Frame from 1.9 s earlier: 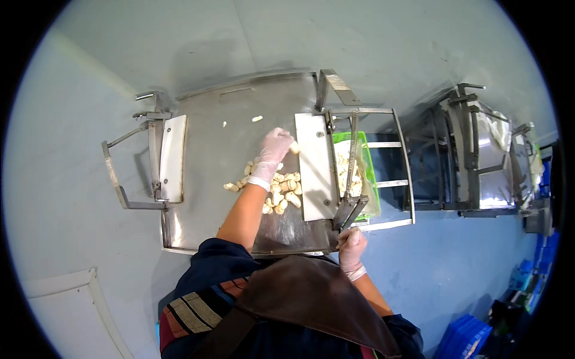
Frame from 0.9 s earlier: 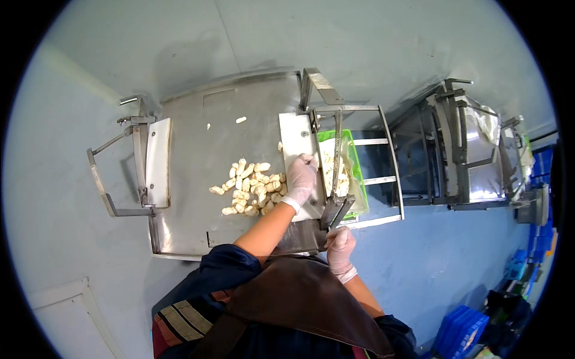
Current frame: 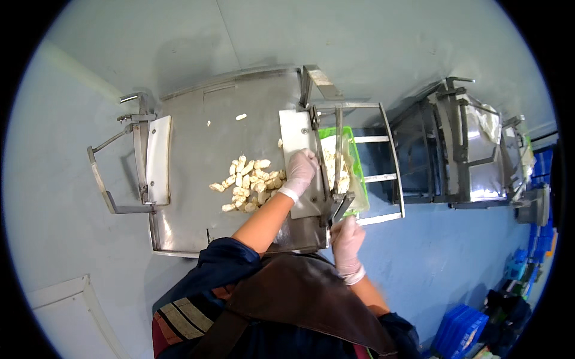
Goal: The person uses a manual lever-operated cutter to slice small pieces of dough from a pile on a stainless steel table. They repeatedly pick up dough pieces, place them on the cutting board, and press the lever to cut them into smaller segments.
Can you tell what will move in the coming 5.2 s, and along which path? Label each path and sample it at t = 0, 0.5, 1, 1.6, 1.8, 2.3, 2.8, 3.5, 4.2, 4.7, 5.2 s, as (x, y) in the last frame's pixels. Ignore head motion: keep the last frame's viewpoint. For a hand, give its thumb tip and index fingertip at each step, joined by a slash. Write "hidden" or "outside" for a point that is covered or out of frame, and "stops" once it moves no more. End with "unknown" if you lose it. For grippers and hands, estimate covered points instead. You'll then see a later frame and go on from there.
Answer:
pale dough piece: (262, 163) (262, 163) (287, 159) (316, 155) (316, 156) (318, 154) (317, 154) (316, 154) hidden hidden hidden
pale dough piece: (241, 163) (241, 163) (241, 163) (241, 163) (241, 163) (241, 163) (241, 163) (241, 163) (264, 149) (284, 137) (315, 155)
left hand: (315, 157)/(314, 159) (321, 154)/(318, 162) (270, 159)/(262, 154) (313, 151)/(312, 155) (315, 151)/(311, 156) (315, 152)/(316, 156) (311, 153)/(312, 156) (314, 154)/(313, 156) (278, 137)/(272, 140) (276, 137)/(277, 136) (313, 153)/(312, 155)
right hand: (351, 214)/(335, 232) (340, 224)/(329, 235) (341, 223)/(329, 234) (342, 225)/(330, 235) (347, 216)/(334, 231) (346, 222)/(332, 234) (358, 206)/(339, 225) (343, 221)/(331, 234) (332, 229)/(326, 227) (328, 230)/(321, 232) (338, 226)/(327, 233)

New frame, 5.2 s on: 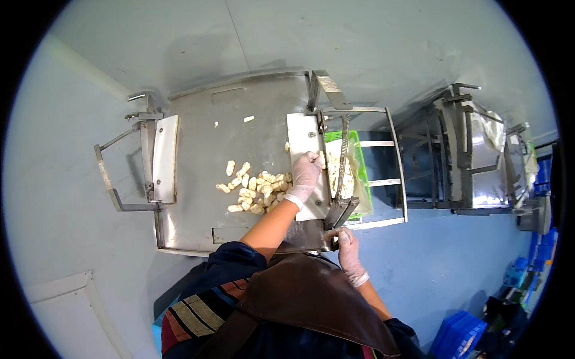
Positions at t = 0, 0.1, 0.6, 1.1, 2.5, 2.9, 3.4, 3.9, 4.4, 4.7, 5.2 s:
pale dough piece: (243, 169) (243, 169) (243, 169) (243, 169) (250, 154) (321, 156) stops
left hand: (319, 157)/(319, 160) (322, 159)/(320, 161) (320, 161)/(321, 165) (323, 161)/(323, 163) (253, 159)/(246, 157) (323, 163)/(320, 155) (316, 160)/(314, 154) (320, 160)/(320, 158) (320, 160)/(321, 160) stops
right hand: (342, 231)/(331, 237) (344, 230)/(334, 241) (364, 214)/(347, 233) (355, 227)/(337, 242) (346, 228)/(335, 239) (347, 229)/(335, 240) (347, 230)/(335, 240) (354, 225)/(337, 239) (355, 224)/(338, 239) (356, 220)/(340, 236) (352, 224)/(339, 236)

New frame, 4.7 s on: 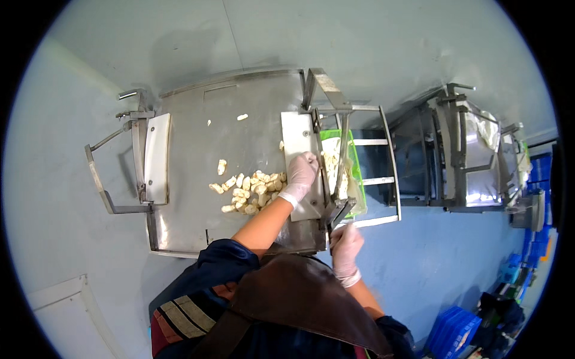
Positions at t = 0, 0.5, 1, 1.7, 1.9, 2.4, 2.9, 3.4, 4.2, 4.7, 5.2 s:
pale dough piece: (221, 167) (221, 167) (225, 142) (316, 157) (315, 158) (317, 157) (317, 164) (317, 161) hidden hidden hidden
pale dough piece: (216, 188) (216, 188) (216, 188) (216, 188) (216, 188) (216, 188) (216, 188) (216, 188) (230, 177) (318, 158) (316, 158)
left hand: (315, 161)/(316, 162) (316, 161)/(317, 160) (233, 142)/(229, 142) (317, 163)/(315, 159) (314, 161)/(314, 160) (314, 162)/(314, 162) (316, 163)/(317, 161) (315, 163)/(315, 164) (226, 178)/(225, 173) (320, 159)/(317, 159) (315, 159)/(314, 161)
right hand: (352, 220)/(336, 236) (348, 223)/(335, 236) (345, 230)/(330, 238) (343, 229)/(331, 238) (343, 229)/(330, 238) (357, 209)/(341, 226) (345, 228)/(333, 238) (354, 214)/(340, 229) (346, 228)/(332, 237) (344, 229)/(331, 238) (346, 225)/(333, 236)

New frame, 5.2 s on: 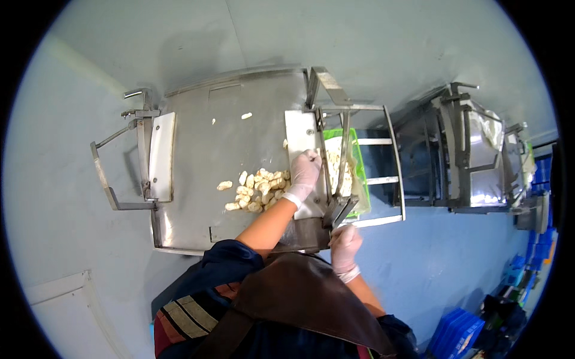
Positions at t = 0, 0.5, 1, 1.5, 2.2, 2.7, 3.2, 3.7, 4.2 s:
pale dough piece: (243, 178) (243, 178) (243, 178) (243, 178) (241, 179) (317, 150) (319, 156) stops
left hand: (318, 157)/(318, 159) (315, 159)/(316, 159) (319, 159)/(321, 160) (328, 160)/(320, 161) (242, 169)/(237, 169) (318, 147)/(318, 146) (318, 155)/(316, 156) stops

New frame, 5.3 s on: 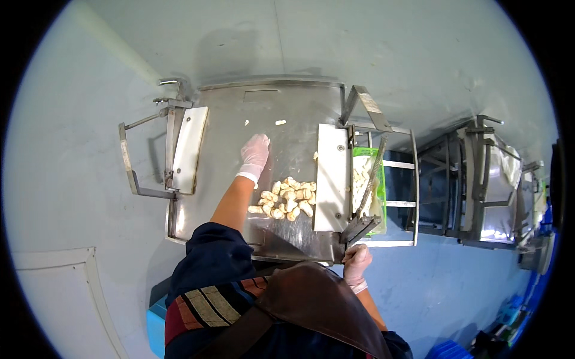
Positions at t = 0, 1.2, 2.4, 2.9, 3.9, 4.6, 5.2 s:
pale dough piece: (249, 187) (249, 187) (249, 187) (249, 187) (249, 187) (249, 187) (318, 161)
small white dough slice: (280, 122) (355, 156) hidden hidden hidden hidden hidden
pale dough chunk: (315, 155) hidden (346, 175) (345, 179) (346, 181) (360, 177) hidden
left hand: (268, 141)/(266, 141) (347, 158)/(348, 155) (344, 177)/(344, 175) (342, 178)/(343, 176) (349, 180)/(347, 180) (353, 180)/(356, 175) (317, 164)/(314, 160)
right hand: (366, 245)/(350, 254) (350, 246)/(343, 251) (362, 245)/(348, 254) (372, 235)/(357, 247) (368, 243)/(351, 254) (367, 246)/(351, 254) (364, 246)/(350, 253)

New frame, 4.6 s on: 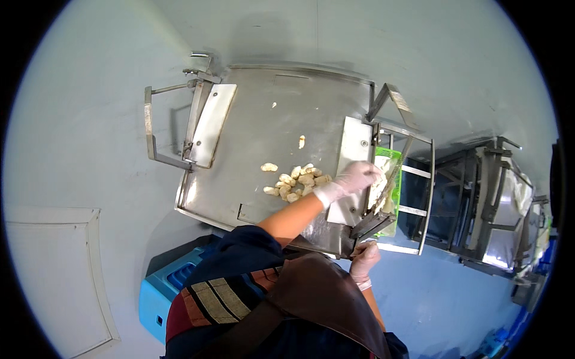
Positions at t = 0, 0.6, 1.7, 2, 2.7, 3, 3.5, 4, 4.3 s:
pale dough piece: (269, 167) (340, 151) (368, 171) (368, 171) (378, 169) hidden hidden hidden hidden
pale dough piece: hidden hidden (314, 171) (314, 171) (314, 171) (326, 159) (361, 157) (364, 168) (366, 170)
left hand: (372, 176)/(376, 171) (338, 154)/(336, 150) (364, 170)/(365, 172) (365, 171)/(365, 173) (379, 174)/(380, 170) (330, 162)/(328, 155) (360, 160)/(356, 156) (363, 168)/(361, 169) (364, 169)/(363, 170)

